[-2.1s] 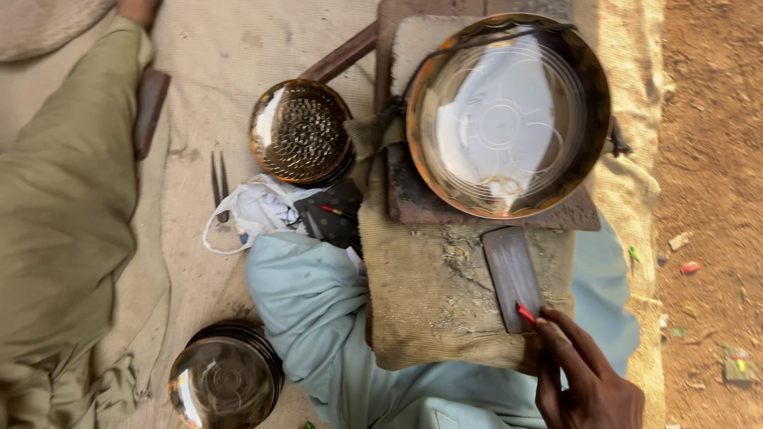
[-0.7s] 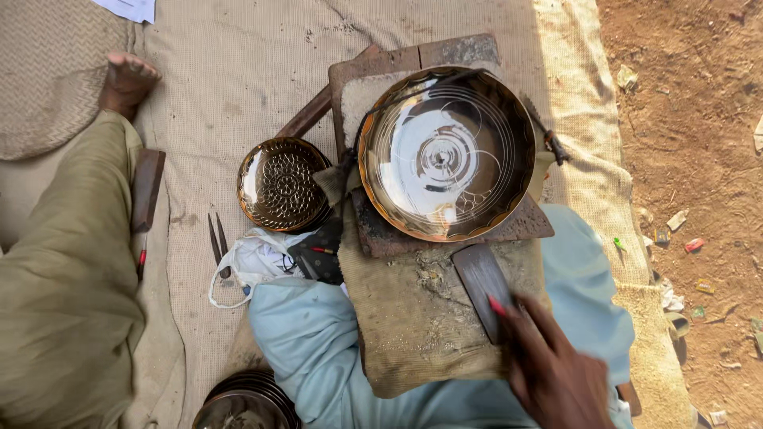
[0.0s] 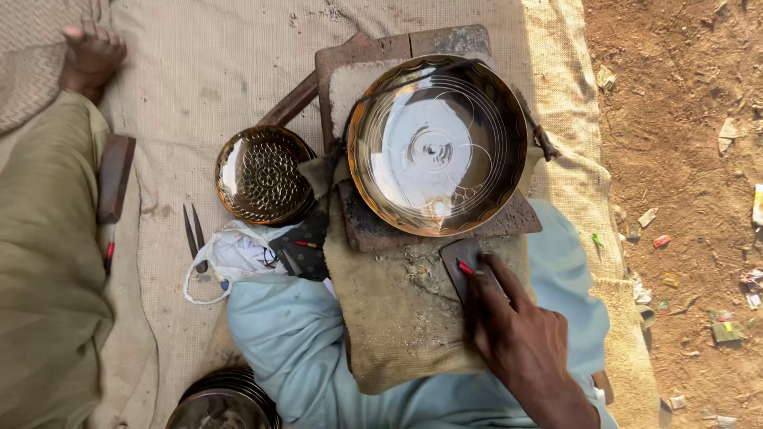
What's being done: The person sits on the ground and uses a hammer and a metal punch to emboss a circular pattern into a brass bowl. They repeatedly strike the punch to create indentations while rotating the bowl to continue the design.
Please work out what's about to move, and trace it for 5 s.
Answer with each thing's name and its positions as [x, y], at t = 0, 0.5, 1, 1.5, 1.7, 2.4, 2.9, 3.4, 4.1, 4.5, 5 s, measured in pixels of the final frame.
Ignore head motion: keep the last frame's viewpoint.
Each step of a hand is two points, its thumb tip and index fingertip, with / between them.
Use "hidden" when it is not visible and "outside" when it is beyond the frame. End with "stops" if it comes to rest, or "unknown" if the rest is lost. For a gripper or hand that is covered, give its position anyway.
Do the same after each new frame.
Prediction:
red-tipped punch with wooden handle: [479, 282] [526, 313] [514, 320] [476, 283] [495, 318] [491, 311] [475, 281] [496, 320] [498, 308] [479, 267] [505, 318]
right hand: [489, 336]/[489, 291] [530, 329]/[525, 309] [523, 357]/[511, 319] [477, 316]/[467, 272] [493, 330]/[483, 291] [486, 333]/[481, 287] [481, 328]/[479, 285] [485, 334]/[488, 295] [488, 328]/[487, 288] [480, 307]/[483, 275] [490, 328]/[491, 297]

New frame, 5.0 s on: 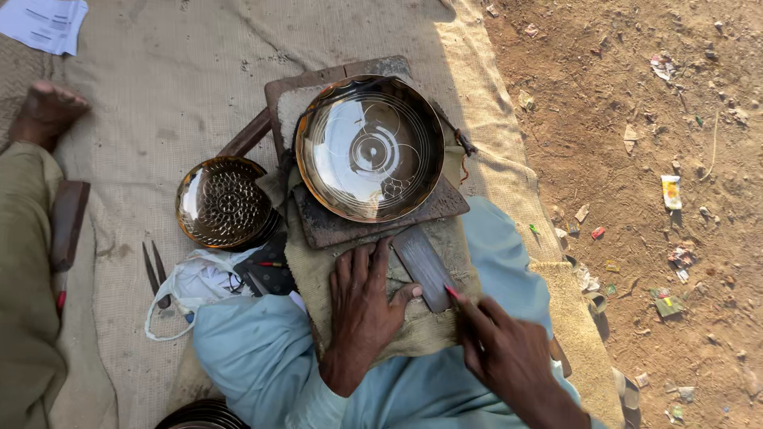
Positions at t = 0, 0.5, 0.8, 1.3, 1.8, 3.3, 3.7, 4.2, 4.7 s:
large brass bowl with engraved flower pattern: [368, 149] [368, 149] [368, 149] [379, 127] [398, 209] [385, 229] [385, 230] [389, 237] [384, 245]
red-tipped punch with wooden handle: [463, 303] [430, 253] [535, 232] [474, 146] [479, 228] [539, 227] [502, 133] [565, 338] [568, 351]
gray rectangular sharpening stone: [424, 268] [424, 268] [435, 255] [265, 278] hidden hidden hidden hidden hidden
dark knotted cord: [364, 87] [364, 87] [364, 87] [364, 87] [364, 87] [418, 185] [420, 165] [429, 187] [429, 187]
left hand: [424, 289]/[387, 232] [421, 287]/[388, 233] [425, 278]/[454, 254] [275, 308]/[243, 273] [184, 335]/[169, 320] [338, 201]/[332, 184] [339, 200]/[330, 185] [340, 207]/[331, 190] [343, 203]/[339, 184]
right hand: [452, 314]/[447, 285] [439, 286]/[431, 255] [528, 253]/[525, 225] [442, 152]/[449, 137] [455, 239]/[461, 212] [531, 226]/[528, 229] [474, 159]/[474, 156] [541, 337]/[545, 318] [549, 346]/[562, 339]

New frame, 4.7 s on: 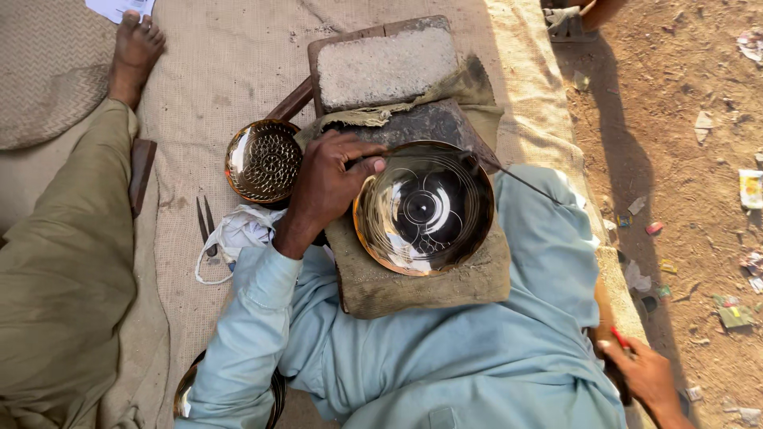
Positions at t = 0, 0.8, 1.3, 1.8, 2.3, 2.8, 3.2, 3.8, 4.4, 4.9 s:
large brass bowl with engraved flower pattern: [423, 209] [444, 191] stops
red-tipped punch with wooden handle: [626, 347] [539, 264] [454, 183] [505, 222] [504, 225] [480, 195] [427, 204] [453, 195] [504, 242] [501, 236]
wooden stick mallet: [606, 334] [564, 251] [648, 236] [612, 260] [607, 238] [617, 145] [536, 114] [577, 132] [584, 258] [621, 236]
left hand: [385, 165]/[383, 146] [583, 334]/[579, 317] [452, 215]/[459, 185] [474, 226]/[536, 217] [476, 227]/[532, 214] [465, 213]/[495, 171] [445, 216]/[427, 195] [457, 210]/[456, 177] [473, 235]/[525, 235] [463, 228]/[521, 223]
right hand: [604, 338]/[622, 335] [573, 335]/[590, 321] [604, 308]/[620, 297] [585, 310]/[611, 289] [602, 279]/[628, 264] [614, 194]/[616, 156] [585, 151]/[547, 110] [611, 175]/[599, 141] [573, 277]/[597, 255] [579, 260]/[596, 246]

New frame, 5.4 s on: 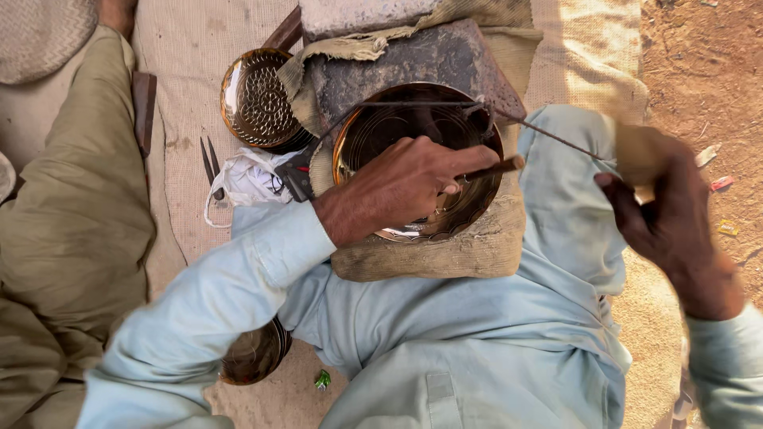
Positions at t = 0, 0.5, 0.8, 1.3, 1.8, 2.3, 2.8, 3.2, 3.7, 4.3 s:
red-tipped punch with wooden handle: [483, 174] [419, 151] [396, 156] [402, 161] [436, 131] [460, 143] [502, 178] [504, 209] [516, 185] [506, 137]
wooden stick mallet: [641, 161] [457, 92] [385, 85] [418, 114] [534, 69] [534, 111] [596, 220] [566, 258] [613, 239] [605, 145]
left hand: [458, 187]/[494, 159] [430, 171]/[418, 136] [421, 171]/[399, 149] [425, 170]/[402, 143] [446, 157]/[428, 99] [455, 165]/[459, 104] [465, 181]/[528, 155] [461, 196]/[534, 205] [476, 173]/[541, 170] [460, 149]/[518, 114]
right hand: [600, 178]/[637, 142] [573, 89]/[527, 43] [513, 95]/[456, 55] [509, 109]/[463, 62] [572, 110]/[554, 65] [602, 149]/[603, 115] [561, 258]/[602, 241] [534, 303]/[575, 286] [553, 276]/[592, 279] [607, 213]/[632, 197]

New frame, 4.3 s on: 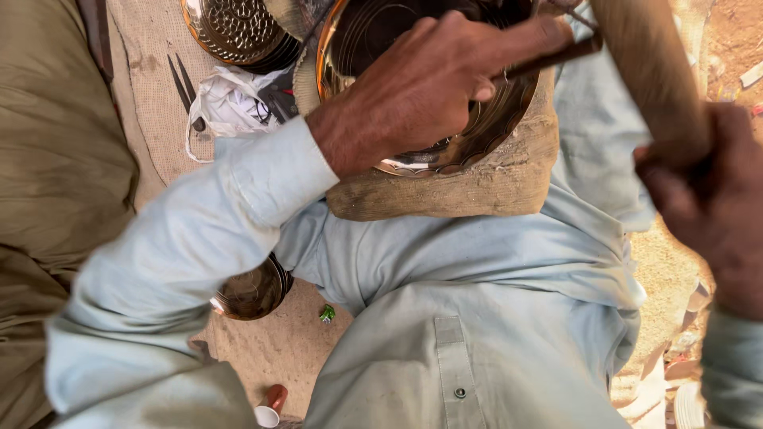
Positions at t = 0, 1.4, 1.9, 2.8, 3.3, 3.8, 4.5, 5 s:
large brass bowl with engraved flower pattern: [427, 67] [427, 67] [427, 67] [427, 67] [427, 67] [427, 67] [412, 84] [431, 70]
red-tipped punch with wooden handle: [542, 62] [396, 57] [401, 58] [505, 48] [541, 134] [513, 79] [284, 36] [370, 76]
wooden stick mallet: [653, 72] [369, 9] [454, 19] [670, 45] [629, 199] [654, 150] outside outside
dark knotted cord: [572, 14] [572, 14] [572, 14] [572, 14] [572, 14] [572, 14] outside outside
left hand: [477, 80]/[566, 27] [434, 72]/[391, 53] [440, 75]/[391, 45] [471, 82]/[502, 4] [487, 119]/[570, 113] [452, 92]/[496, 75] [303, 88]/[263, 22] [387, 117]/[375, 51]
right hand: [643, 159]/[677, 139] [615, 29]/[631, 12] [613, 22]/[629, 7] [665, 124]/[684, 118] [579, 224]/[625, 211] [581, 204]/[627, 195] outside [596, 89]/[646, 57]

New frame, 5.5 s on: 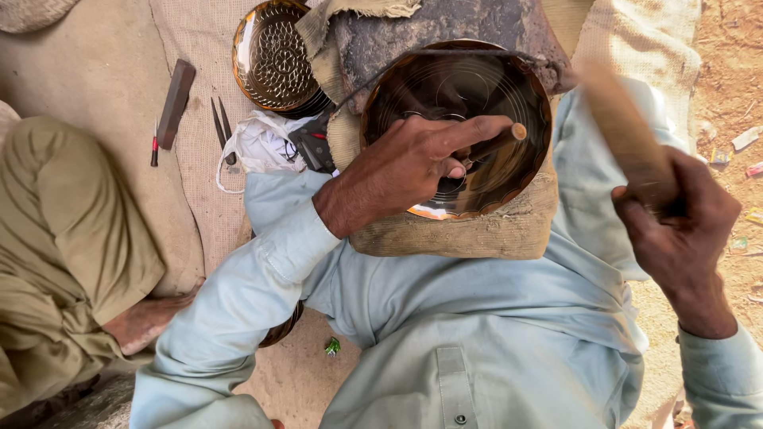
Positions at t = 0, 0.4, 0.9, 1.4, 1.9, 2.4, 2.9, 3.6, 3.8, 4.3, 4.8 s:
red-tipped punch with wooden handle: [491, 145] [476, 142] [398, 137] [415, 137] [434, 127] [500, 140] [510, 197] [416, 104] [422, 93] [524, 105] [516, 100]
wooden stick mallet: [627, 137] [585, 111] [417, 39] [449, 78] [520, 71] [692, 143] [602, 253] [562, 76] [554, 73] [624, 95] [662, 81]
left hand: [467, 171]/[509, 114] [459, 163]/[486, 100] [427, 156]/[392, 121] [435, 153]/[403, 118] [446, 150]/[425, 98] [462, 158]/[516, 104] [473, 183]/[551, 190] [428, 134]/[418, 62] [437, 133]/[432, 63] [498, 138]/[547, 71] [490, 127]/[529, 67]
right hand: [615, 184]/[649, 158] [649, 144]/[666, 101] [604, 65]/[554, 31] [587, 69]/[532, 39] [641, 92]/[637, 73] [627, 211]/[673, 180] [561, 283]/[609, 264] [544, 126]/[591, 92] [547, 127]/[594, 88] [624, 153]/[664, 121] [636, 119]/[665, 88]

